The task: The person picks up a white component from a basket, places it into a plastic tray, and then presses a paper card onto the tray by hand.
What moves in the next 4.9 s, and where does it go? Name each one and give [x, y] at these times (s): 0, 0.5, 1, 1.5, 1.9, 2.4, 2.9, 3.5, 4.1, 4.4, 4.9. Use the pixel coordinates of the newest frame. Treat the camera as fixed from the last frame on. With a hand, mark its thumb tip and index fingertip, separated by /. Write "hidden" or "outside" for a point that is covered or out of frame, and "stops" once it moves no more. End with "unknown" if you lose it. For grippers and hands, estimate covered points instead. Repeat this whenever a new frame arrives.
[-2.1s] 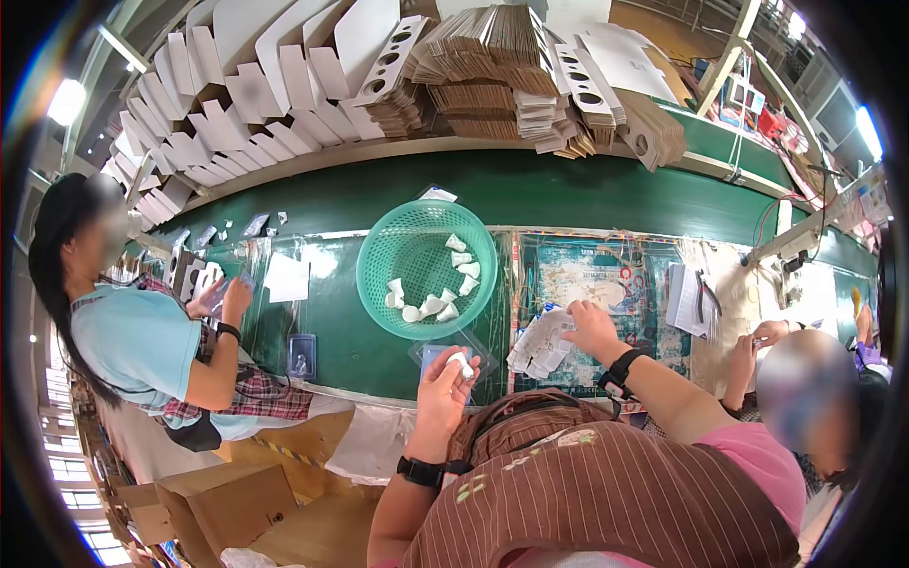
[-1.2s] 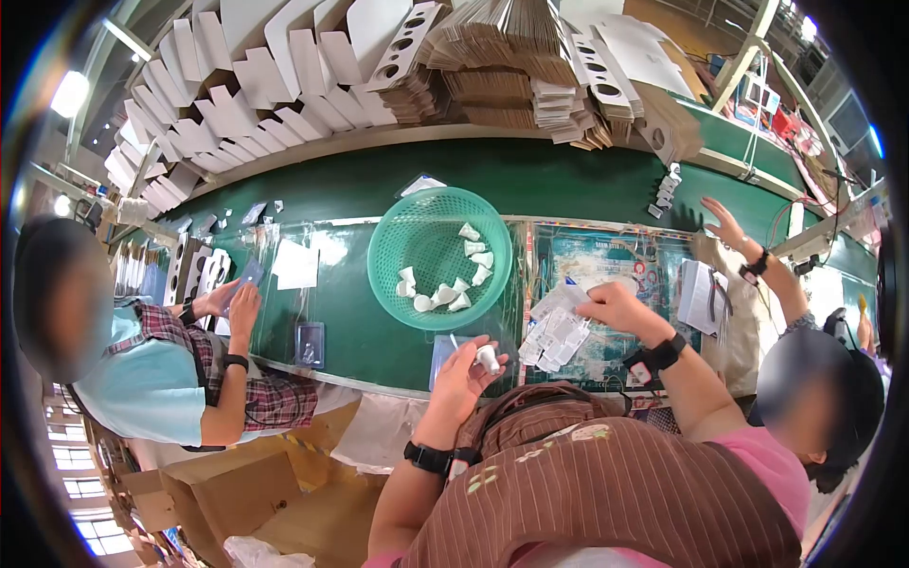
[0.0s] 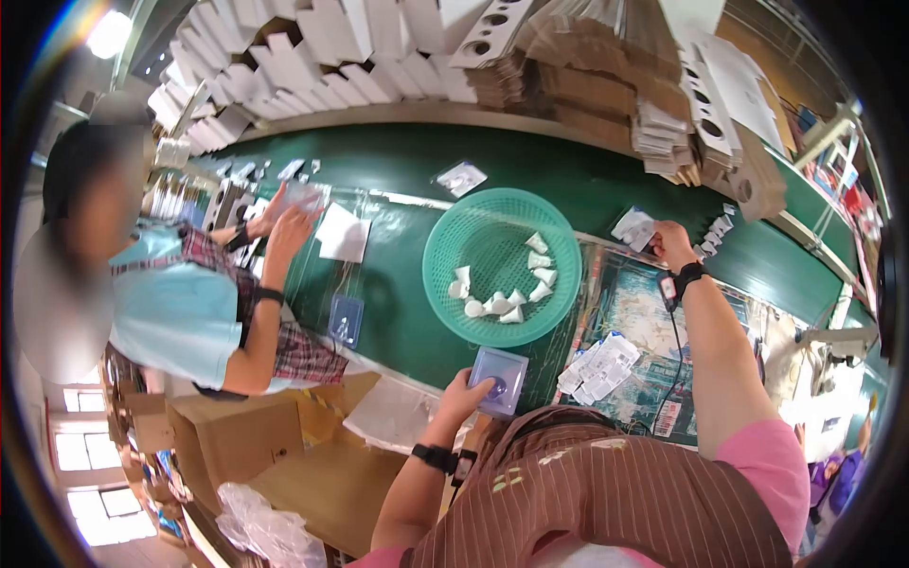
white plastic component: [638, 234] [434, 179] stops
clear plastic tray: [633, 230] [435, 176] stops
printed paper card: [633, 227] [435, 176] stops
white plastic component: hidden hidden hidden hidden hidden [491, 295] [496, 353] [541, 343] [506, 363] [493, 376] [542, 381]
clear plastic tray: hidden [522, 381] [518, 389] [505, 380] [499, 358] [476, 336] [496, 353] [531, 342] [504, 365] [491, 370] [536, 376]
stack of bluish plastic trays: [498, 381] [523, 394] [516, 411] [502, 403] [500, 395] stops
left hand: [488, 381]/[473, 372] [516, 394]/[497, 376] [511, 404]/[493, 397] [493, 400]/[493, 384] [461, 386]/[473, 376] [439, 352]/[442, 332] [465, 381]/[470, 350] [515, 371]/[523, 352] [495, 385]/[508, 374] [491, 386]/[491, 369] [536, 376]/[549, 367]
right hand: [654, 221]/[651, 224] [545, 377]/[542, 358] [529, 396]/[521, 388] [508, 384]/[509, 378] [538, 239]/[541, 236] [460, 330]/[469, 316] [520, 408]/[519, 384] [529, 402]/[541, 390] [611, 362]/[627, 347] [619, 359]/[630, 354] [633, 357]/[638, 357]

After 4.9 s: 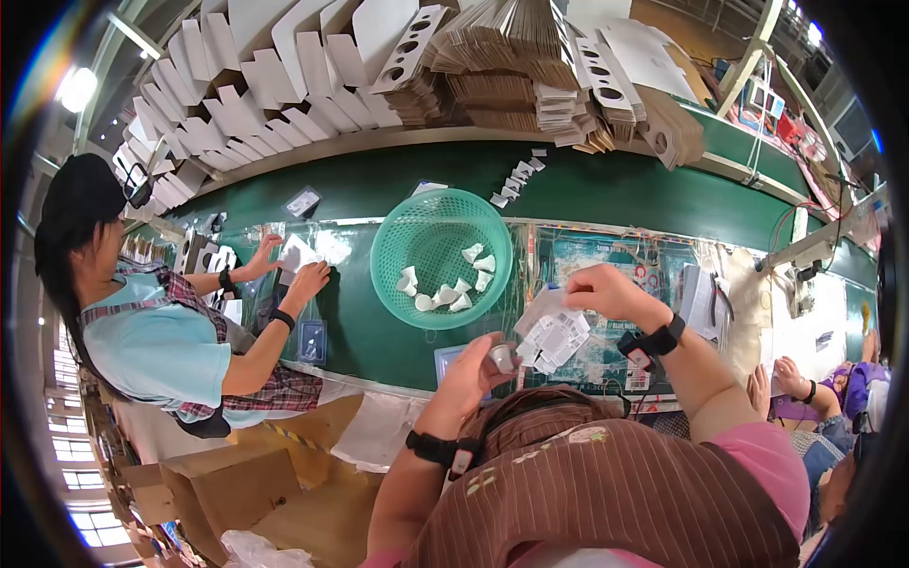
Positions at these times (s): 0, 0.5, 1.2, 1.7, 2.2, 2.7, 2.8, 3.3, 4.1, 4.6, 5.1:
white plastic component: [501, 358] [526, 350] [555, 203] stops
clear plastic tray: [496, 355] [522, 340] [555, 199] stops
printed paper card: [548, 310] [522, 330] [550, 199] stops
white plastic component: hidden hidden hidden hidden [477, 272] [464, 261] [470, 255] [429, 296] [464, 344] [454, 355] [473, 335]
clear plastic tray: hidden hidden hidden [484, 363] [482, 364] [459, 353] [452, 357] [442, 315] [474, 333] [456, 347] [482, 327]
stack of bluish plastic trays: [450, 365] [450, 365] [470, 374] stops
left hand: [486, 342]/[499, 335] [512, 332]/[520, 319] [462, 377]/[447, 376] [470, 372]/[451, 364] [472, 379]/[452, 369] [438, 378]/[440, 365] [424, 374]/[433, 364] [404, 339]/[410, 322] [429, 355]/[445, 324] [453, 368]/[453, 351] [461, 348]/[461, 332]
right hand: [570, 300]/[577, 301] [540, 292]/[540, 289] [619, 196]/[620, 195] [485, 353]/[476, 336] [476, 357]/[480, 354] [459, 259]/[459, 257] [474, 247]/[473, 245] [431, 305]/[440, 292] [479, 370]/[480, 350] [574, 327]/[586, 310] [572, 319]/[581, 310]

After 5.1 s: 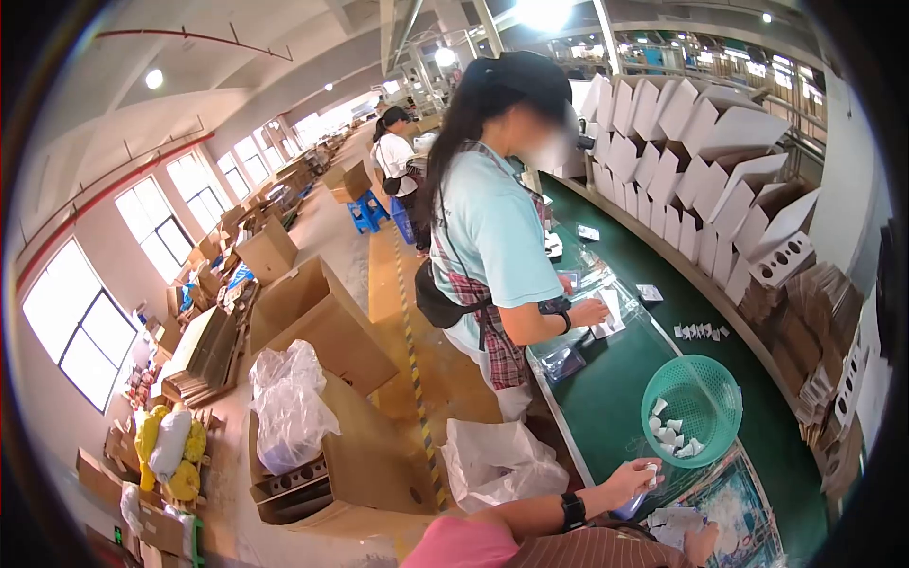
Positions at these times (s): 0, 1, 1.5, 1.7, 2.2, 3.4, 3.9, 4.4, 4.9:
white plastic component: [650, 473] [653, 517] [710, 488] [739, 470] [738, 441] stops
clear plastic tray: [646, 476] [656, 511] [713, 484] [741, 467] [739, 434] stops
printed paper card: hidden [664, 504] [716, 481] [743, 465] [739, 434] stops
white plastic component: hidden [695, 444] [695, 444] [695, 444] [695, 444] [695, 444] [690, 429] [674, 448] [669, 470]
clear plastic tray: hidden hidden hidden hidden [657, 494] [644, 466] [642, 426] [671, 440] [671, 463]
left hand: [654, 470]/[659, 462] [674, 498]/[681, 498] [668, 465]/[670, 463] [608, 469]/[602, 457] [638, 490]/[638, 473] [631, 479]/[640, 464] [629, 446]/[636, 438] [660, 457]/[671, 439] [660, 466]/[667, 458]
right hand: [693, 526]/[699, 527] [697, 493]/[707, 491] [754, 466]/[747, 469] [773, 457]/[768, 458] [682, 493]/[687, 486] [678, 449]/[675, 451] [697, 438]/[694, 437] [676, 454]/[680, 456] [679, 531]/[699, 525]

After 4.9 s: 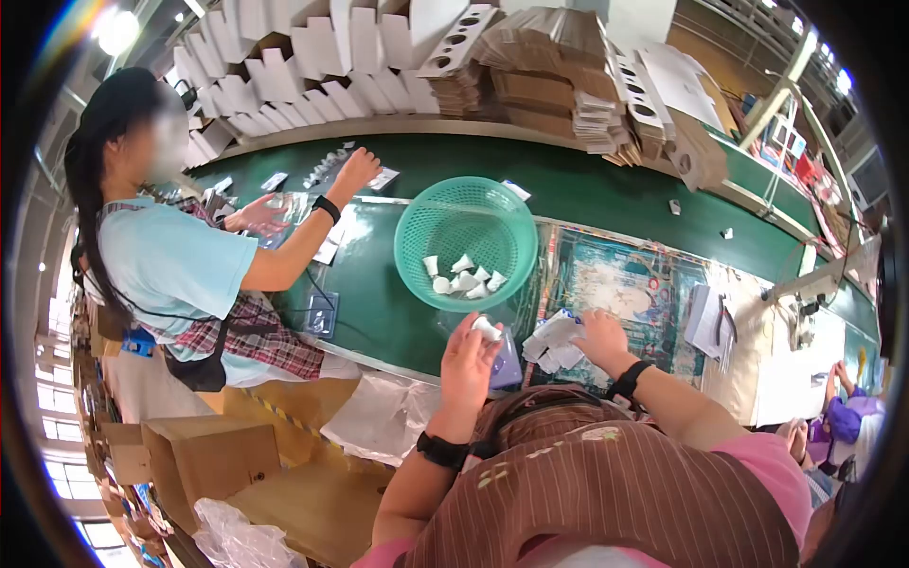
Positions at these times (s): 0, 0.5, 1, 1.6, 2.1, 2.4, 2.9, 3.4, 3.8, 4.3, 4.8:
white plastic component: [487, 329] [481, 345] [486, 344] [548, 337] [559, 299] [586, 214] [555, 205] [555, 205] [555, 205] [555, 205] hidden
clear plastic tray: [476, 331] [468, 339] [475, 336] [552, 324] [558, 286] [585, 209] [554, 202] stops
printed paper card: [557, 328] [563, 330] [573, 327] [554, 313] [558, 281] [584, 206] [554, 202] stops
clear plastic tray: hidden hidden hidden hidden hidden hidden [503, 351] [487, 354] [488, 362] [483, 354] [467, 339]
stack of bluish plastic trays: [504, 362] [504, 362] [504, 362] [504, 362] [504, 362] [492, 366] [503, 355] [488, 358] [491, 366] [485, 360] [478, 351]
left hand: [475, 333]/[477, 316] [469, 346]/[467, 332] [474, 346]/[474, 333] [526, 329]/[540, 326] [521, 317]/[531, 306] [477, 359]/[453, 353] [494, 355]/[476, 333] [480, 358]/[461, 342] [481, 367]/[461, 348] [472, 360]/[456, 337] [452, 336]/[470, 336]
right hand: [575, 342]/[590, 319] [581, 345]/[593, 327] [588, 321]/[592, 307] [555, 296]/[554, 287] [571, 262]/[568, 268] [605, 198]/[601, 201] [536, 317]/[530, 305] [503, 363]/[491, 354] [496, 345]/[488, 337] [486, 332]/[486, 331] [481, 324]/[463, 307]

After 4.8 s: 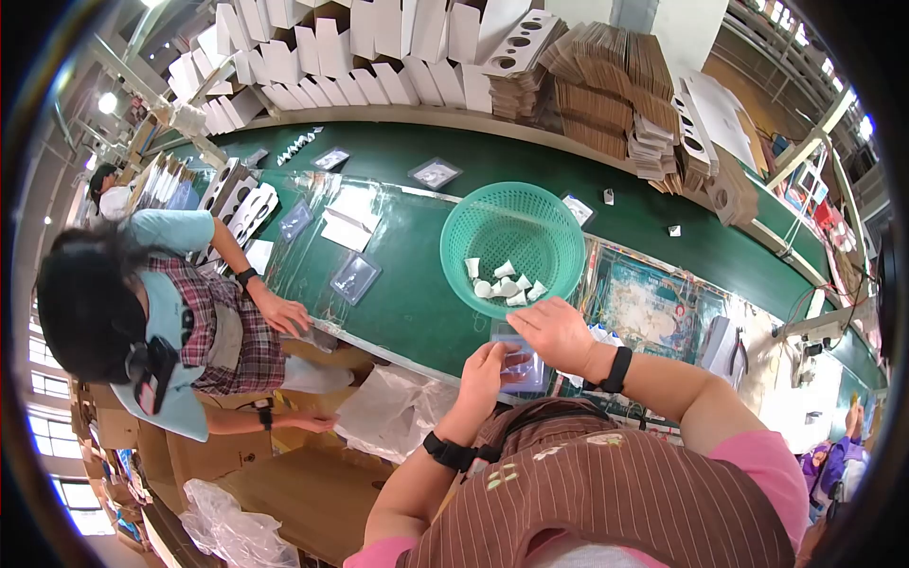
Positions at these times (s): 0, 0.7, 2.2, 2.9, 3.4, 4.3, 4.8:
white plastic component: hidden hidden [517, 304] [505, 350] [547, 360] [626, 276] [608, 219]
clear plastic tray: [514, 349] [524, 369] [499, 319] [494, 341] [537, 355] [622, 269] [608, 216]
printed paper card: hidden hidden hidden [597, 343] [622, 331] [623, 264] [608, 216]
bunch of blue-backed paper cards: hidden hidden [582, 359] [582, 359] [578, 325] [561, 316] [561, 316]
left hand: [498, 345]/[514, 345] [521, 356]/[528, 351] [482, 313]/[494, 300] [500, 347]/[500, 332] [540, 347]/[553, 345] [472, 328]/[466, 326] [461, 345]/[460, 348]
right hand: [532, 336]/[517, 317] [531, 339]/[531, 333] [528, 314]/[527, 294] [611, 356]/[622, 335] [639, 333]/[647, 339] [644, 247]/[639, 253] [667, 220]/[666, 219]

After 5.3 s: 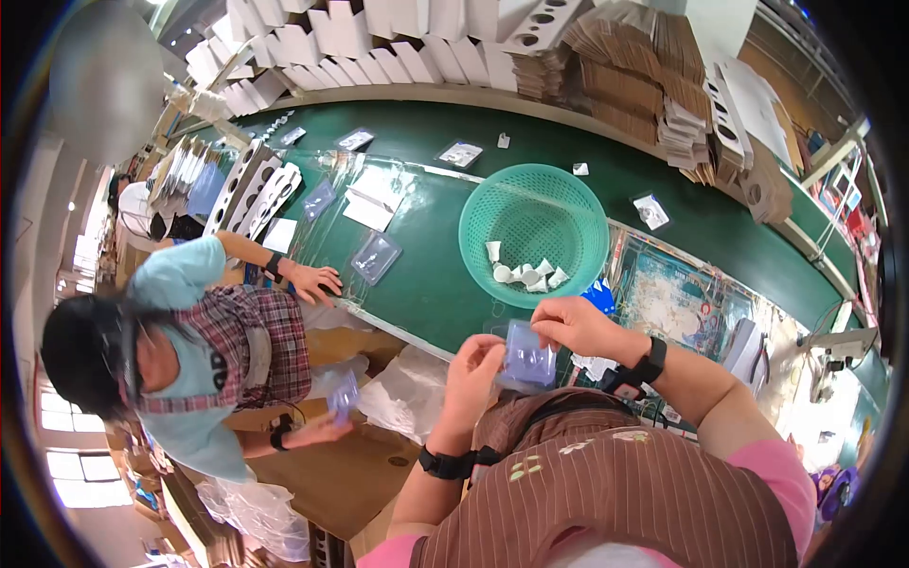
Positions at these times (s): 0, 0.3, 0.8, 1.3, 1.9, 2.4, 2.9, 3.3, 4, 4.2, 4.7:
white plastic component: [493, 251] [493, 251] [492, 234] [512, 332] [513, 361] [514, 363] [539, 356] [550, 354] [595, 354] [598, 345] [660, 227]
clear plastic tray: [514, 345] [482, 358] [452, 335] [493, 325] [498, 344] [503, 346] [530, 344] [544, 345] [597, 346] [598, 337] [662, 222]
printed paper card: hidden hidden hidden hidden hidden hidden [614, 339] [607, 342] [600, 338] [601, 328] [662, 218]
bunch of blue-backed paper cards: [598, 297] [598, 297] [598, 297] [598, 297] [574, 311] [593, 332] [595, 351] stops
left hand: [495, 346]/[497, 341] [475, 357]/[492, 347] [439, 341]/[454, 332] [499, 327]/[505, 311] [506, 356]/[504, 341] [507, 359]/[507, 344] [532, 352]/[535, 338] [535, 341]/[548, 332] [591, 343]/[600, 333] [592, 332]/[602, 322] [512, 349]/[498, 343]
right hand: [534, 332]/[535, 333] [502, 263]/[511, 269] [491, 243]/[504, 241] [508, 346]/[526, 335] [586, 311]/[604, 282] [624, 324]/[625, 321] [622, 346]/[632, 325] [633, 336]/[638, 332] [621, 325]/[625, 323] [627, 302]/[631, 298] [681, 210]/[677, 211]

